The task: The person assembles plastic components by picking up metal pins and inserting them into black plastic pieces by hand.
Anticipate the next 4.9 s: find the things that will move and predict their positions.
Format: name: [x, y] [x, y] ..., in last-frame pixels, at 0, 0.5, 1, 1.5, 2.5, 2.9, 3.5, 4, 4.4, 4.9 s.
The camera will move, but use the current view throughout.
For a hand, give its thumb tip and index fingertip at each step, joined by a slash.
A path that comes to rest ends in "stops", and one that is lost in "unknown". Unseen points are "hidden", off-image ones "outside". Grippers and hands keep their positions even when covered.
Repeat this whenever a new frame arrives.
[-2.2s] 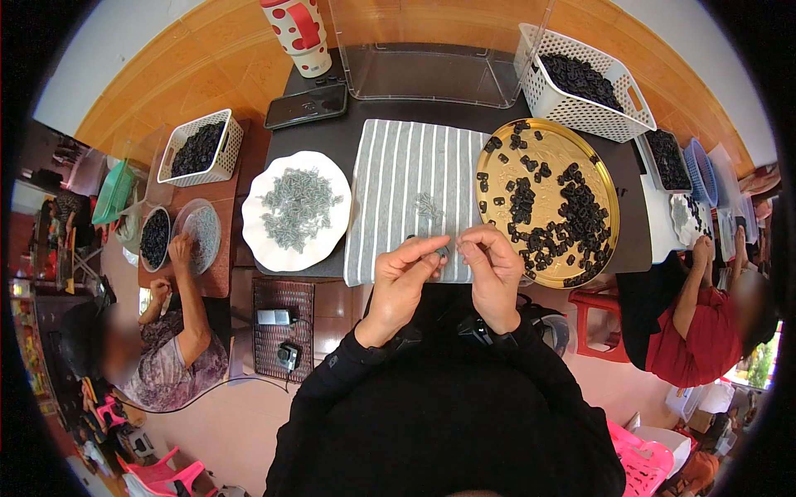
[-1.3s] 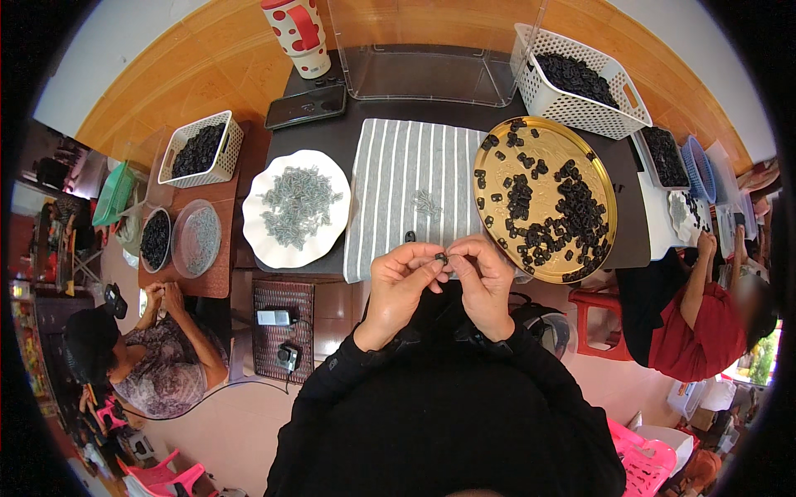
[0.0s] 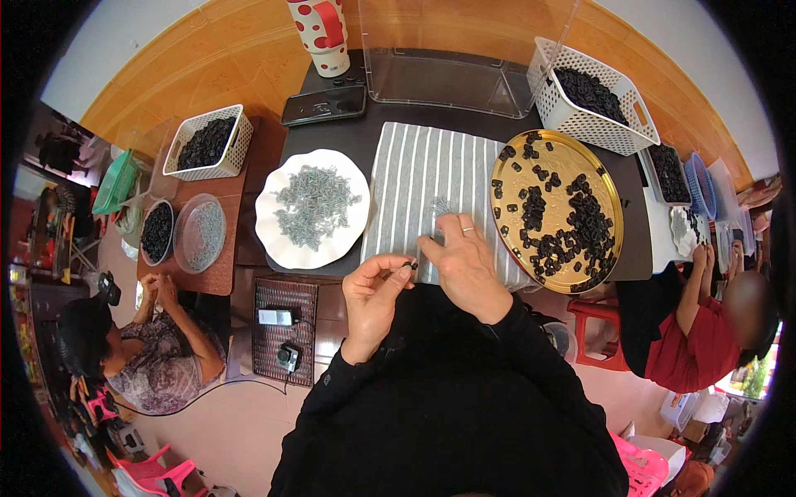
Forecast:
black plastic insert piece: [413, 265] [423, 263] [431, 265] [437, 268] [450, 272] [451, 273] [453, 270] [455, 279] [460, 279] hidden
black plastic oval shell: [445, 241] [461, 240] [460, 247] [457, 252] [452, 262] [452, 264] [453, 264] [458, 275] [464, 277] hidden
left hand: [404, 267]/[408, 259] [419, 268]/[419, 255] [428, 270]/[430, 256] [435, 274]/[434, 246] [444, 279]/[446, 252] [444, 277]/[447, 254] [445, 276]/[447, 252] [451, 286]/[453, 266] [456, 287]/[457, 267] [472, 422]/[495, 402]
right hand: [439, 255]/[435, 244] [474, 259]/[471, 253] [474, 256]/[474, 248] [463, 255]/[462, 250] [462, 261]/[456, 257] [461, 262]/[458, 259] [456, 278]/[454, 258] [460, 284]/[460, 266] [468, 282]/[469, 267] [614, 146]/[604, 136]

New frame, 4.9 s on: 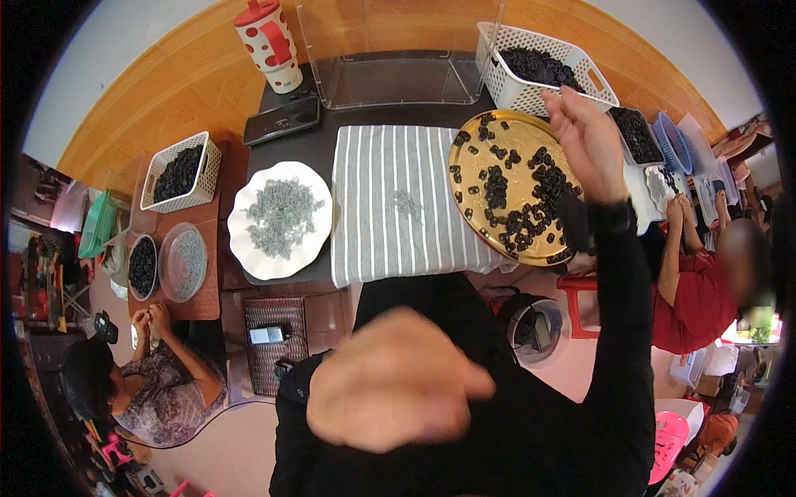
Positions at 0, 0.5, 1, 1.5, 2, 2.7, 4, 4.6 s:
black plastic oval shell: hidden hidden hidden hidden hidden [467, 213] [393, 235] [393, 235]
left hand: [445, 401]/[460, 376] outside outside [461, 393]/[472, 383] [423, 302]/[430, 293] [395, 244]/[396, 238] [387, 263]/[392, 247] [405, 264]/[413, 249]
right hand: [561, 109]/[551, 102] [467, 214]/[459, 208] [456, 227]/[452, 213] [480, 136]/[481, 134] [470, 147]/[469, 142] [482, 216]/[473, 211] [426, 233]/[426, 231] [426, 233]/[428, 231]

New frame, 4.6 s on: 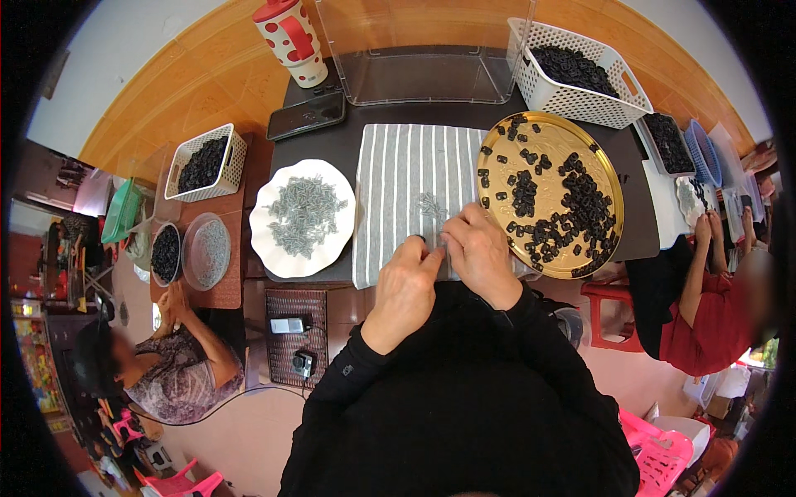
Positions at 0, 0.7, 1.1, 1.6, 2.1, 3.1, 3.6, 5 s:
black plastic oval shell: [422, 237] [422, 237] [422, 237] [422, 237] [422, 237] [449, 245] [443, 249] [435, 260]
left hand: [428, 267]/[437, 253] [430, 268]/[438, 255] [431, 266]/[435, 238] [432, 271]/[438, 236] [431, 281]/[438, 241] [417, 270]/[417, 252] [417, 267]/[421, 256] [429, 276]/[434, 254]
right hand: [451, 237]/[454, 235] [466, 246]/[459, 240] [453, 260]/[450, 238] [448, 265]/[441, 244] [447, 271]/[434, 263] [448, 255]/[451, 240] [448, 259]/[449, 244] [444, 260]/[441, 255]

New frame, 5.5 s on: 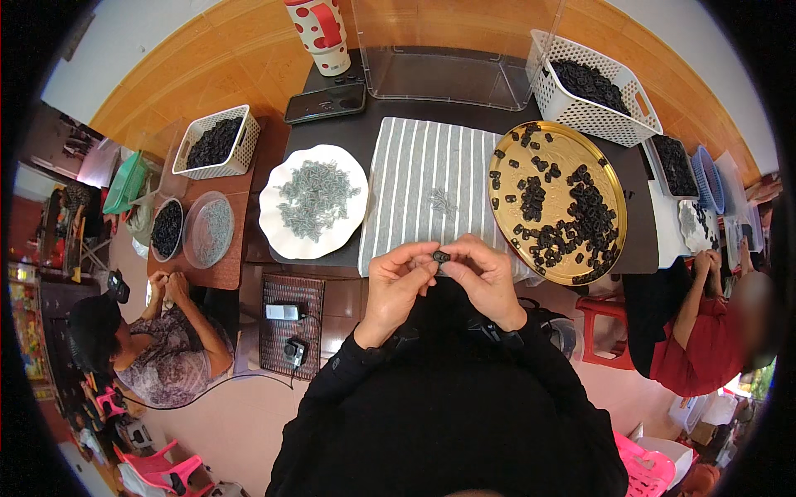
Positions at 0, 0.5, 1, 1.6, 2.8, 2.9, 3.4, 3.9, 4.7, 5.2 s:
black plastic oval shell: [440, 255] [446, 257] [447, 263] [450, 268] hidden hidden hidden hidden hidden hidden
left hand: [433, 266]/[437, 245] [437, 269]/[443, 246] [441, 274]/[445, 253] [444, 278]/[448, 259] [426, 277]/[430, 259] [425, 276]/[429, 258] [436, 278]/[441, 262] [442, 282]/[448, 264] [448, 281]/[453, 265] [449, 279]/[454, 265]
right hand: [446, 265]/[444, 253] [449, 271]/[448, 249] [451, 272]/[451, 253] [453, 275]/[455, 257] [590, 181]/[590, 171] [604, 190]/[604, 182] [587, 194]/[586, 186] [556, 205]/[559, 195] [563, 208]/[565, 202] [560, 211]/[563, 207]

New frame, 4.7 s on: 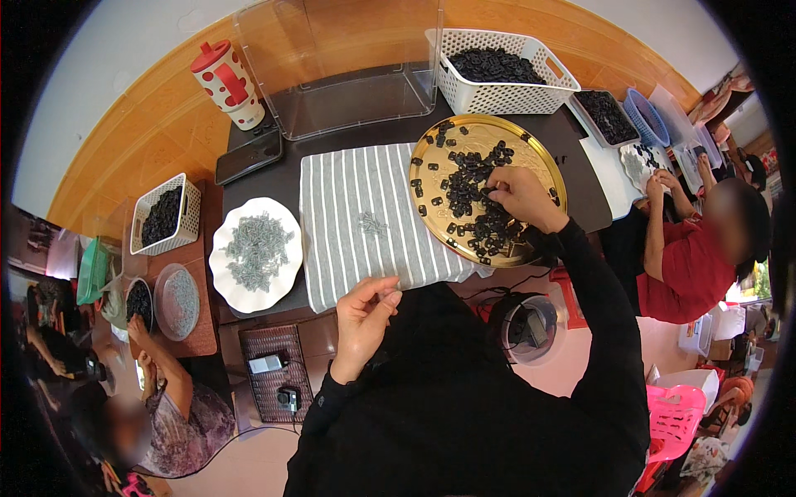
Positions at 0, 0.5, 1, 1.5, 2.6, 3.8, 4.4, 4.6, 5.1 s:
black plastic insert piece: hidden hidden hidden [359, 270] [402, 237] [398, 270] [375, 288] [355, 290] [369, 287]
black plastic oval shell: hidden hidden hidden hidden hidden [356, 260] [356, 260] [354, 262] [382, 260]
small metal pin: hidden hidden hidden hidden [430, 235] [401, 267] hidden hidden hidden
left hand: [398, 296]/[398, 280] [398, 294]/[399, 279] [383, 280]/[390, 266] [360, 275]/[362, 257] [401, 247]/[397, 236] [392, 275]/[392, 249] [373, 294]/[369, 275] [355, 295]/[350, 278] [367, 293]/[361, 272]
right hand: [496, 194]/[497, 188] [494, 198]/[496, 193] [396, 281]/[396, 274] [407, 247]/[410, 246] [437, 235]/[434, 231] [407, 264]/[407, 262] [390, 275]/[384, 266] [379, 261]/[365, 251] [389, 258]/[380, 257]

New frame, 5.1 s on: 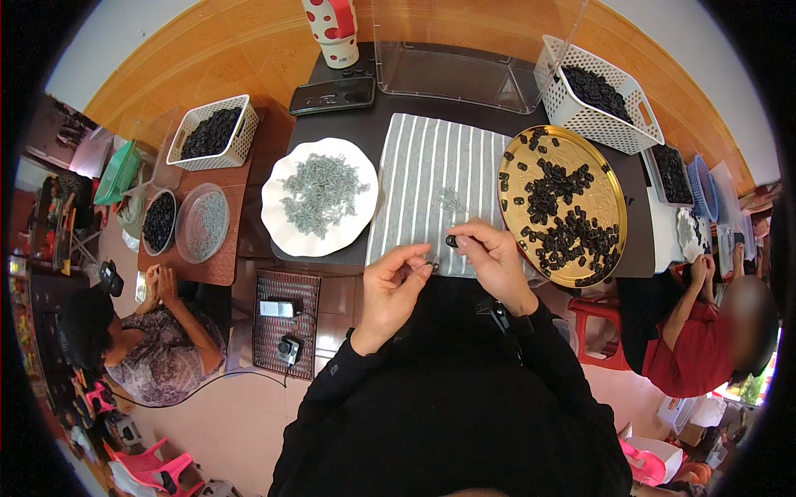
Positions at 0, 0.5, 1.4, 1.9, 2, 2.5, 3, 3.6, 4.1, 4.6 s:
black plastic insert piece: [432, 265] [446, 262] [452, 263] [459, 271] [460, 274] [466, 272] hidden hidden hidden hidden
black plastic oval shell: [451, 241] [452, 251] [453, 256] [461, 268] [462, 272] [468, 271] hidden hidden hidden hidden
left hand: [427, 269]/[428, 247] [443, 272]/[446, 243] [446, 269]/[447, 245] [453, 278]/[457, 258] [454, 280]/[458, 261] [458, 280]/[463, 261] [475, 471]/[497, 476] [507, 495]/outside [516, 479]/outside [474, 384]/[495, 370]
right hand: [458, 241]/[449, 237] [460, 249]/[455, 245] [453, 274]/[454, 252] [460, 279]/[464, 262] [461, 279]/[466, 264] [472, 281]/[474, 266] [571, 178]/[563, 164] [461, 227]/[461, 222] [499, 236]/[495, 235] [539, 220]/[538, 213]

